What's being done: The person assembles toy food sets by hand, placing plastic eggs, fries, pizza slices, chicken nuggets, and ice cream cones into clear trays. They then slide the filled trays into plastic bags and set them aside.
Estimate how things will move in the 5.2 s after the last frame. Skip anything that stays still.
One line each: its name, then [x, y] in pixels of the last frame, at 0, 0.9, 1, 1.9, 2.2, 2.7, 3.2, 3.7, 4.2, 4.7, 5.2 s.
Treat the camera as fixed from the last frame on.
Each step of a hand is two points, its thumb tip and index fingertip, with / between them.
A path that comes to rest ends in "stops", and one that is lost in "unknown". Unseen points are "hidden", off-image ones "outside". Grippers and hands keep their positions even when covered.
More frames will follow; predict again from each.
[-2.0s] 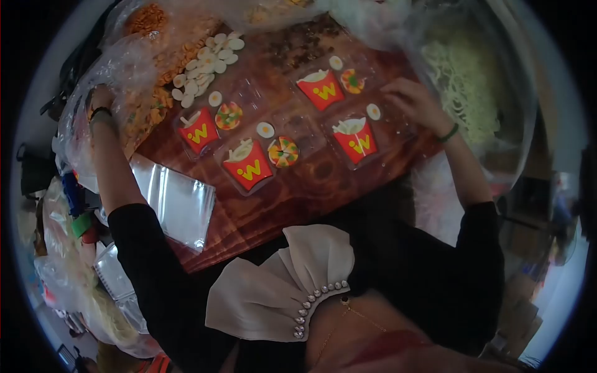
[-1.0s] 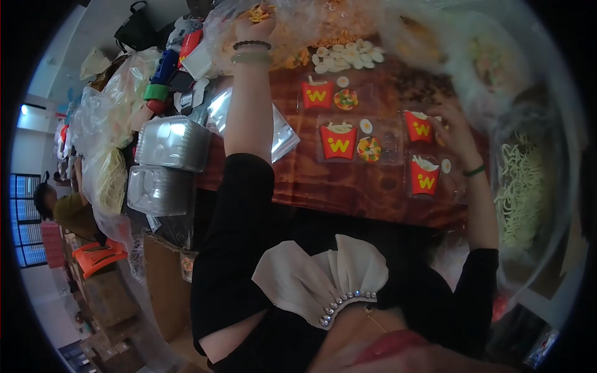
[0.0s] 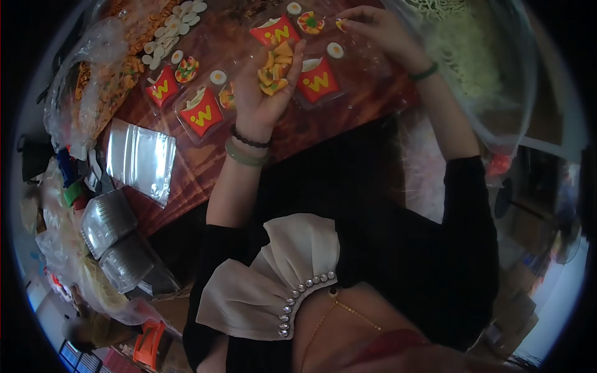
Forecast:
handful of toy pizza slices: [275, 70] [281, 61] [281, 62] [285, 69] [289, 73] [315, 100] [332, 114] [355, 122] [331, 119] stops
toy pizza slice: [340, 25] hidden hidden [319, 22] [317, 22] hidden hidden hidden hidden hidden hidden
left hand: [261, 51]/[281, 40] [267, 43]/[288, 37] [267, 44]/[289, 37] [272, 50]/[292, 43] [278, 52]/[296, 44] [311, 79]/[324, 71] [332, 92]/[348, 85] [349, 97]/[375, 100] [324, 97]/[347, 95] [319, 95]/[341, 92] [319, 94]/[342, 91]
right hand: [341, 30]/[338, 25] [320, 18]/[315, 13] [320, 19]/[315, 14] [325, 33]/[320, 27] [322, 33]/[316, 28] [357, 65]/[352, 57] [357, 79]/[353, 73] [421, 110]/[421, 100] [360, 66]/[354, 61] [346, 67]/[348, 59] [348, 72]/[346, 64]

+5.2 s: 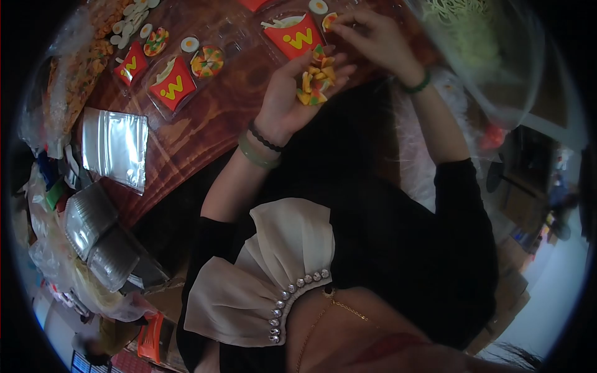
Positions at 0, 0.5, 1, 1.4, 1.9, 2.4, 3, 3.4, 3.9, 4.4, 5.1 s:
handful of toy pizza slices: [317, 77] [319, 82] [319, 81] [324, 80] [323, 80] [333, 82] [330, 78] [332, 74] [330, 76] stops
toy pizza slice: [319, 52] [340, 33] [335, 34] stops
toy pizza slice: hidden hidden hidden hidden hidden [337, 59] [345, 36] [345, 37] [344, 37] [344, 37] hidden
toy pizza slice: hidden hidden hidden hidden hidden hidden hidden [346, 60] [353, 21] [348, 25] hidden
left hand: [306, 52]/[332, 49] [314, 53]/[336, 51] [313, 53]/[334, 50] [316, 52]/[339, 53] [318, 54]/[340, 51] [325, 50]/[351, 52] [322, 48]/[349, 47] [323, 43]/[348, 44] [329, 46]/[350, 43] unknown
right hand: [338, 28]/[336, 20] [348, 31]/[346, 25] [343, 34]/[340, 23] [344, 59]/[340, 51] [351, 29]/[347, 23] [349, 55]/[343, 49] [352, 33]/[348, 27] [358, 54]/[351, 49] [359, 32]/[353, 27] [354, 31]/[347, 26] [345, 30]/[338, 22]

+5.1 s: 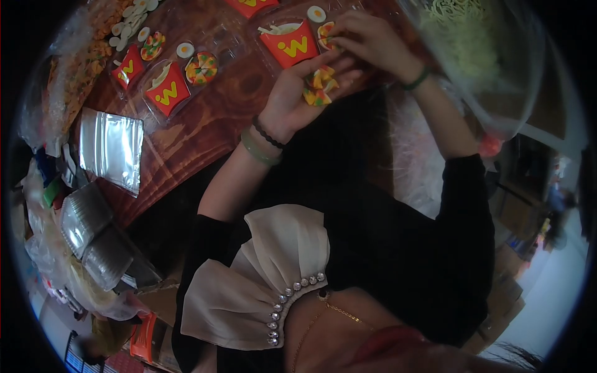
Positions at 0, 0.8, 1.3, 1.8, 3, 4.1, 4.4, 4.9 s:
handful of toy pizza slices: [320, 86] [342, 96] hidden hidden hidden hidden hidden hidden
handful of orange toy nuggets: hidden hidden hidden hidden hidden hidden [115, 19] [162, 69]
left hand: [317, 56]/[338, 52] [354, 77]/[361, 82] outside unknown
right hand: [339, 39]/[333, 30] [331, 38]/[321, 27] [331, 31]/[321, 19] [306, 36]/[296, 28] [339, 30]/[332, 14] [341, 7]/outside [146, 20]/[129, 9] [151, 78]/[146, 69]

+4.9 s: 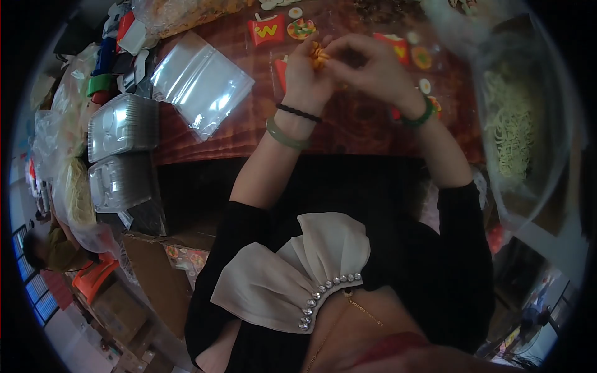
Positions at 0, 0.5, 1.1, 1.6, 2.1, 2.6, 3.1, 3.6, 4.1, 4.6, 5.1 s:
handful of orange toy nuggets: [318, 56] [302, 65] [313, 67] [335, 104] [340, 87] [386, 66] [399, 63] [401, 61] [416, 78] [405, 122] outside
orange toy nugget: [324, 57] hidden hidden hidden hidden [312, 9] stops
orange toy nugget: hidden hidden [308, 45] [341, 42] [343, 50] stops
orange toy nugget: hidden hidden hidden hidden [356, 85] [429, 35] [418, 35] stops
orange toy nugget: hidden hidden hidden hidden hidden hidden hidden hidden [425, 59] [436, 86] [437, 86]
left hand: [306, 38]/[317, 33] [292, 47]/[305, 39] [301, 47]/[317, 41] [326, 83]/[346, 79] [330, 67]/[351, 60] [386, 49]/[400, 51] [395, 44]/[414, 49] [397, 43]/[415, 47] [416, 56]/[432, 64] [413, 99]/[425, 109] outside
right hand: [333, 59]/[330, 49] [307, 11]/[307, 6] [319, 53]/[311, 44] [344, 52]/[342, 43] [363, 84]/[353, 71] [424, 46]/[423, 42] [418, 40]/[419, 38] [417, 38]/[419, 36] [430, 69]/[429, 66] [439, 87]/[441, 84] [450, 82]/[452, 76]

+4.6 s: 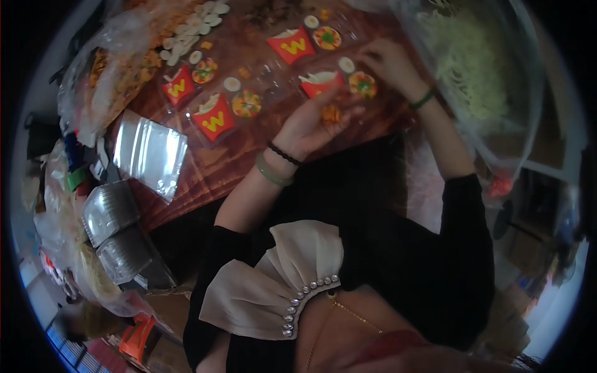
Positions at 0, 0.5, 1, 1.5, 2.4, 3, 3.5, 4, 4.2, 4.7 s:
handful of orange toy nuggets: [330, 115] outside hidden hidden hidden hidden hidden hidden hidden hidden
handful of toy ice cream cones: hidden hidden hidden hidden [299, 41] [307, 66] [316, 74] [336, 95] [341, 112] [334, 110]
left hand: [329, 87]/[348, 91] outside outside outside [292, 22]/[301, 16] [304, 49]/[319, 43] [308, 55]/[322, 51] [337, 73]/[348, 71] [344, 91]/[356, 90] [322, 91]/[346, 83]
right hand: [361, 58]/[363, 53] [366, 47]/[366, 40] [377, 38]/[373, 29] [391, 47]/[389, 39] [327, 31]/[321, 23] unknown

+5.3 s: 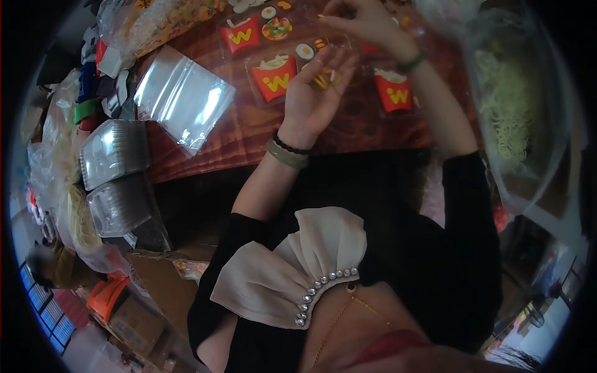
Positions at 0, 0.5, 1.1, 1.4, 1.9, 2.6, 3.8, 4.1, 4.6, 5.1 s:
handful of toy ice cream cones: [326, 79] [292, 78] [285, 70] [292, 93] [327, 77] hidden hidden hidden hidden hidden
toy ice cream cone: [322, 17] [291, 15] stops
toy ice cream cone: hidden hidden [303, 65] [333, 56] stops
left hand: [317, 59]/[331, 46] [281, 61]/[297, 45] [274, 53]/[287, 36] [284, 76]/[298, 65] [334, 53]/[350, 57] outside outside outside outside outside
right hand: [321, 18]/[322, 15] [286, 18]/[289, 13] [311, 67]/[310, 60] [332, 56]/[335, 51] [344, 55]/[337, 47] [430, 19]/[428, 9] outside [387, 4]/outside outside [415, 20]/[414, 13]

